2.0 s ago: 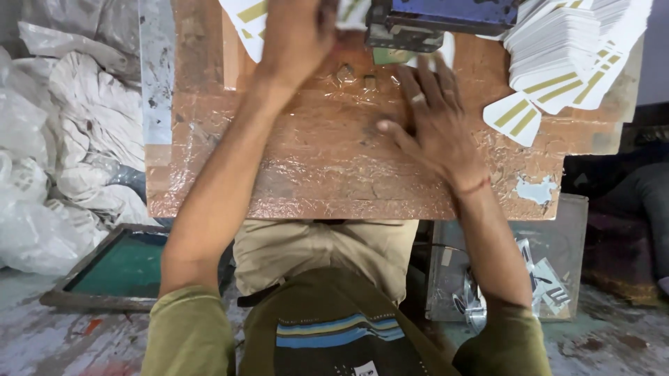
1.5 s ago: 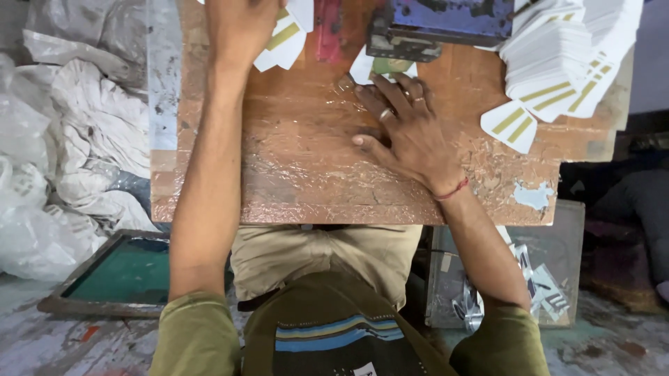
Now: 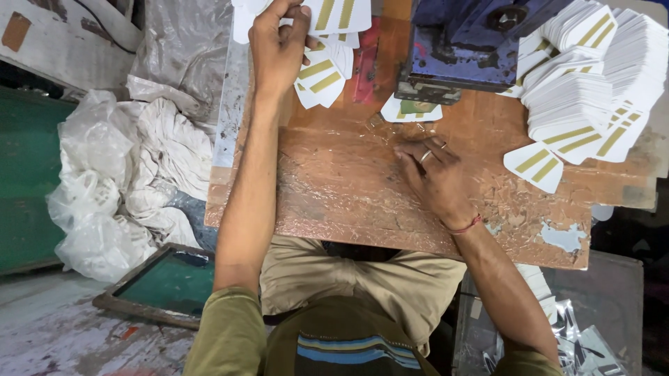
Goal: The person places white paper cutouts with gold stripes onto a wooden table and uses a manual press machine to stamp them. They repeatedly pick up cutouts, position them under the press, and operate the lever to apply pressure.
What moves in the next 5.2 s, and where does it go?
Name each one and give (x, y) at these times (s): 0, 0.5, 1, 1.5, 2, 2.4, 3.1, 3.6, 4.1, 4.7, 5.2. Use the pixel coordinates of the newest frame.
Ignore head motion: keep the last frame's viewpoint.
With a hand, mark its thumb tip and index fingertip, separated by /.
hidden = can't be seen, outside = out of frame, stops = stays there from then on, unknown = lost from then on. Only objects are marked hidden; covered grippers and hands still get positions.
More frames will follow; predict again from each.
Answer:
white cutout with gold stripes: (337, 14) (320, 17) stops
left hand: (303, 10)/outside (339, 121)/(351, 119) (380, 232)/(384, 221) (369, 248)/(367, 238) (355, 238)/(350, 229) (338, 226)/(336, 227) (340, 231)/(326, 236) (318, 291)/(339, 222) unknown
right hand: (400, 155)/(402, 150) (403, 154)/(403, 148) (388, 222)/(394, 210) (372, 240)/(372, 216) (365, 230)/(369, 211) (392, 214)/(393, 202) (419, 204)/(421, 198) (424, 204)/(421, 198) (417, 203)/(420, 198) (420, 216)/(429, 202) (421, 243)/(424, 211)

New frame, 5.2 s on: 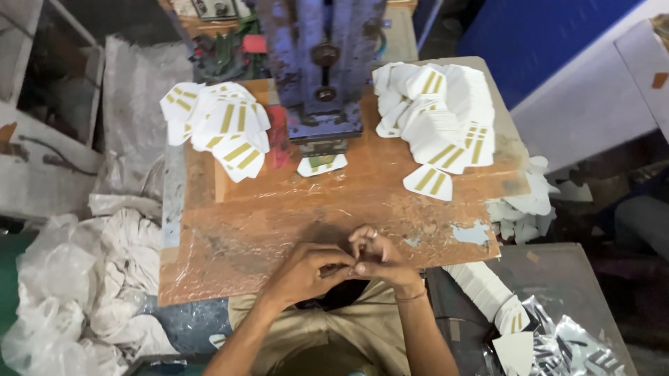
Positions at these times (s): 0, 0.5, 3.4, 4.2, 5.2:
left hand: (349, 273)/(353, 262) (369, 267)/(362, 259) unknown
right hand: (355, 268)/(351, 240) (368, 261)/(360, 236) (455, 195)/(466, 205) (457, 199)/(468, 212) (459, 194)/(470, 206)

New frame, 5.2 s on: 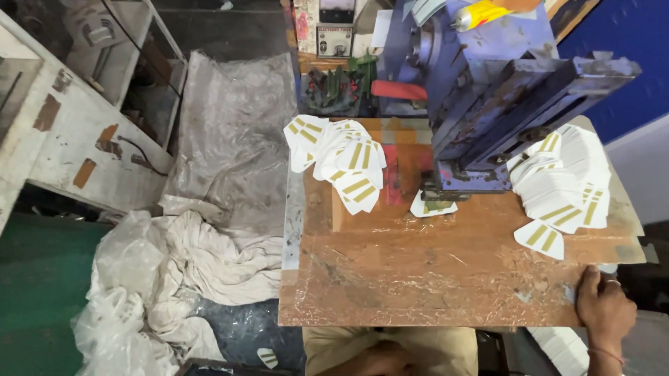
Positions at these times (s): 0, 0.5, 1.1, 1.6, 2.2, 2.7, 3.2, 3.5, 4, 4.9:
right hand: (592, 274)/(599, 289) (601, 280)/(608, 293) (601, 280)/(606, 291) (604, 288)/(610, 300) (601, 294)/(608, 307) (598, 292)/(606, 307) (600, 292)/(608, 307) (601, 292)/(609, 308) (606, 295)/(611, 308) (613, 303)/(618, 311)

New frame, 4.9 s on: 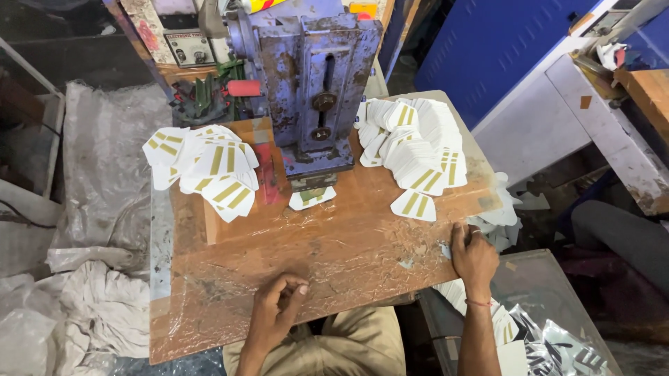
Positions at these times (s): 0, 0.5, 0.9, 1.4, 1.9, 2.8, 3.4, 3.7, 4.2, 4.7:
right hand: (457, 225)/(466, 231) (458, 226)/(468, 231) (459, 226)/(466, 232) (457, 226)/(464, 229) (457, 227)/(465, 230) (435, 252)/(441, 247) (316, 283)/(315, 273) (324, 288)/(323, 277) (331, 287)/(326, 282) (339, 281)/(331, 287)

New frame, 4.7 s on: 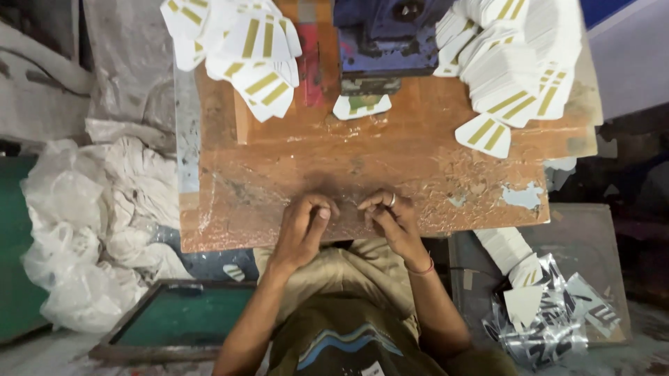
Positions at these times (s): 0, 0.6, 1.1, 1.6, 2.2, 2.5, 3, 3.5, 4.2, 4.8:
white cutout with gold stripes: (362, 104) (362, 104) (362, 104) (362, 104) (308, 51) (297, 47) hidden hidden hidden hidden
white cutout with gold stripes: (484, 136) (472, 134) (484, 135) (383, 144) (364, 105) (362, 108) (362, 108) (362, 108) (301, 54) (296, 47)
white cutout with gold stripes: hidden hidden hidden hidden hidden hidden (487, 122) (374, 147) (359, 106) (356, 110)
left hand: (326, 208)/(329, 207) (238, 24)/(247, 35) (270, 42)/(263, 43) (333, 100)/(327, 73) (282, 51)/(285, 51) (263, 45)/(266, 45) (255, 39)/(253, 45) (301, 72)/(298, 55) (273, 52)/(277, 55) (264, 40)/(266, 51)
right hand: (373, 203)/(363, 207) (455, 164)/(465, 135) (479, 150)/(478, 146) (367, 192)/(374, 160) (346, 171)/(347, 124) (348, 181)/(350, 137) (481, 138)/(487, 115) (366, 192)/(371, 165) (346, 172)/(345, 126) (479, 150)/(488, 117)

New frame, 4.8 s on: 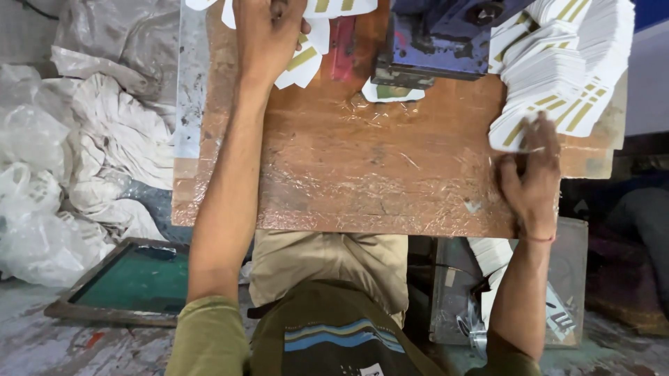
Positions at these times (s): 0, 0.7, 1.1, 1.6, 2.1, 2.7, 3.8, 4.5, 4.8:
white cutout with gold stripes: (340, 5) (306, 12) (306, 12) hidden hidden hidden hidden hidden hidden
white cutout with gold stripes: (393, 91) (393, 91) (372, 44) (344, 5) (331, 6) (306, 14) hidden hidden hidden
white cutout with gold stripes: (518, 132) (399, 148) (419, 87) (394, 89) (394, 89) (394, 89) outside outside hidden
white cutout with gold stripes: hidden (509, 139) (509, 139) (509, 139) (507, 132) (405, 145) (393, 85) stops
white cutout with gold stripes: hidden hidden hidden hidden hidden (508, 134) (508, 134) (479, 128) (397, 135)
left hand: outside/(303, 3) (358, 69)/(357, 41) (347, 55)/(360, 46) outside outside/(292, 10) (366, 83)/(369, 52) outside outside (325, 15)/(320, 9)
right hand: (509, 156)/(527, 123) (383, 198)/(389, 167) (378, 160)/(395, 100) (375, 178)/(383, 124) (506, 153)/(506, 142) (376, 225)/(391, 170) (379, 162)/(387, 115) (472, 148)/(474, 142) (384, 177)/(388, 152)

